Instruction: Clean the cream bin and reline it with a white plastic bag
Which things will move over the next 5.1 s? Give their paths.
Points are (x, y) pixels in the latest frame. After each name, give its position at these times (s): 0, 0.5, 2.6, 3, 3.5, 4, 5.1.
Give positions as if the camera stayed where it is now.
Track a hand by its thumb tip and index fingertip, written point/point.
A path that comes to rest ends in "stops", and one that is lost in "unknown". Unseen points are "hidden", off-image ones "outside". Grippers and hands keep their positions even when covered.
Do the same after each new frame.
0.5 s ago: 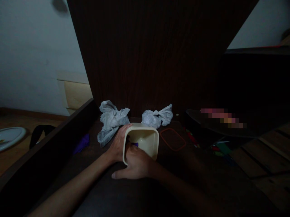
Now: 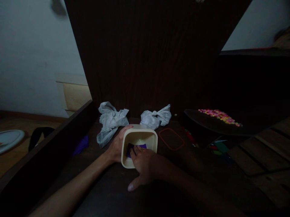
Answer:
cream plastic bin: (140, 145) (141, 148) (142, 145) (142, 146) (143, 147) (143, 146) (145, 132)
purple cleaning cloth: (136, 148) (140, 147) hidden hidden hidden (147, 155) (142, 146)
left hand: (135, 158)/(130, 130) (137, 160)/(133, 135) (136, 155)/(133, 134) (137, 159)/(136, 138) (137, 159)/(135, 136) (138, 158)/(134, 130) (133, 147)/(131, 127)
right hand: (129, 194)/(129, 149) (133, 194)/(137, 151) unknown

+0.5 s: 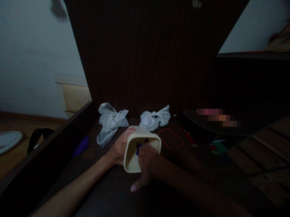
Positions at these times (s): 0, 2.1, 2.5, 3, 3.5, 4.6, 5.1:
cream plastic bin: (141, 148) (142, 146) (142, 147) (143, 148) (143, 147) (145, 133) (141, 138)
purple cleaning cloth: (140, 148) hidden hidden hidden (147, 155) (142, 147) (127, 149)
left hand: (137, 160)/(133, 135) (136, 155)/(133, 135) (138, 160)/(136, 138) (137, 160)/(136, 137) (138, 158)/(135, 130) (133, 148)/(132, 127) (136, 151)/(128, 126)

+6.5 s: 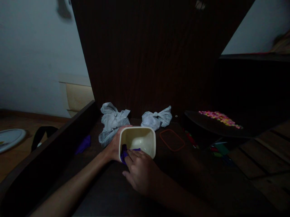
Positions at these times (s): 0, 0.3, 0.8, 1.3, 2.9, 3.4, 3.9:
cream plastic bin: (137, 142) (137, 144) (138, 144) (139, 145) (140, 146) (143, 148) (143, 148)
purple cleaning cloth: (127, 153) (139, 152) (144, 151) (138, 154) (143, 149) (146, 148) (143, 149)
left hand: (132, 159)/(128, 129) (132, 160)/(129, 128) (134, 160)/(130, 129) (134, 161)/(131, 131) (135, 162)/(132, 131) (137, 164)/(135, 132) (138, 163)/(135, 136)
right hand: (121, 173)/(124, 158) (139, 168)/(138, 156) (149, 156)/(141, 148) (126, 178)/(132, 155) (137, 180)/(141, 161) (140, 185)/(143, 165) (118, 183)/(128, 150)

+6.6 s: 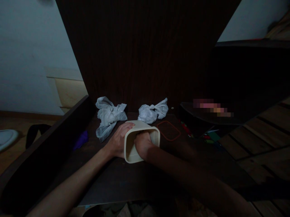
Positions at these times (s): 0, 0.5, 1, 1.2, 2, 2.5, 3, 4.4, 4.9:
purple cleaning cloth: hidden hidden hidden hidden (143, 148) (136, 141) (136, 139) (138, 143) (142, 149)

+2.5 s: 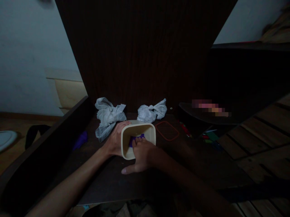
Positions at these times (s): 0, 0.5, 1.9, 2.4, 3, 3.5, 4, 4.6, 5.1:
cream plastic bin: (138, 139) (138, 139) (138, 139) (138, 140) (140, 134) (142, 132) (137, 135) (136, 137) (137, 137)
purple cleaning cloth: (135, 140) (135, 139) (137, 143) (141, 149) (139, 145) (132, 139) (126, 145) (133, 149) (142, 145)
left hand: (135, 153)/(130, 126) (134, 154)/(130, 126) (134, 154)/(130, 127) (133, 154)/(130, 124) (133, 147)/(129, 122) (134, 146)/(129, 122) (131, 139)/(125, 122) (133, 150)/(127, 122) (134, 151)/(128, 121)
right hand: (122, 176)/(133, 143) (116, 179)/(118, 146) (123, 172)/(126, 146) (141, 157)/(138, 150) (141, 151)/(135, 146) (130, 145)/(130, 144) (122, 152)/(121, 152) (134, 157)/(132, 148) (142, 155)/(141, 143)

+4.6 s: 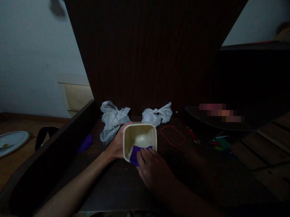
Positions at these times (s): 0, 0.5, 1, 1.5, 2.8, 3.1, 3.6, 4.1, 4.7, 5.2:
cream plastic bin: (140, 142) (141, 142) (141, 141) (141, 141) (143, 146) (142, 145) (143, 143) (143, 144) (145, 146) (144, 143)
purple cleaning cloth: (137, 154) (146, 151) (137, 150) (136, 147) (143, 146) (140, 145) (138, 144) (141, 145) (146, 142) (145, 142)
left hand: (137, 155)/(131, 126) (138, 156)/(132, 126) (137, 151)/(132, 126) (137, 152)/(132, 126) (139, 157)/(135, 129) (139, 156)/(135, 128) (138, 153)/(135, 128) (138, 156)/(135, 129) stops
right hand: (138, 162)/(136, 153) (146, 161)/(146, 149) (124, 170)/(127, 153) (120, 173)/(127, 152) (140, 182)/(141, 158) (125, 180)/(134, 156) (118, 172)/(124, 145) (127, 185)/(131, 152) (133, 179)/(137, 155) (121, 176)/(131, 146)

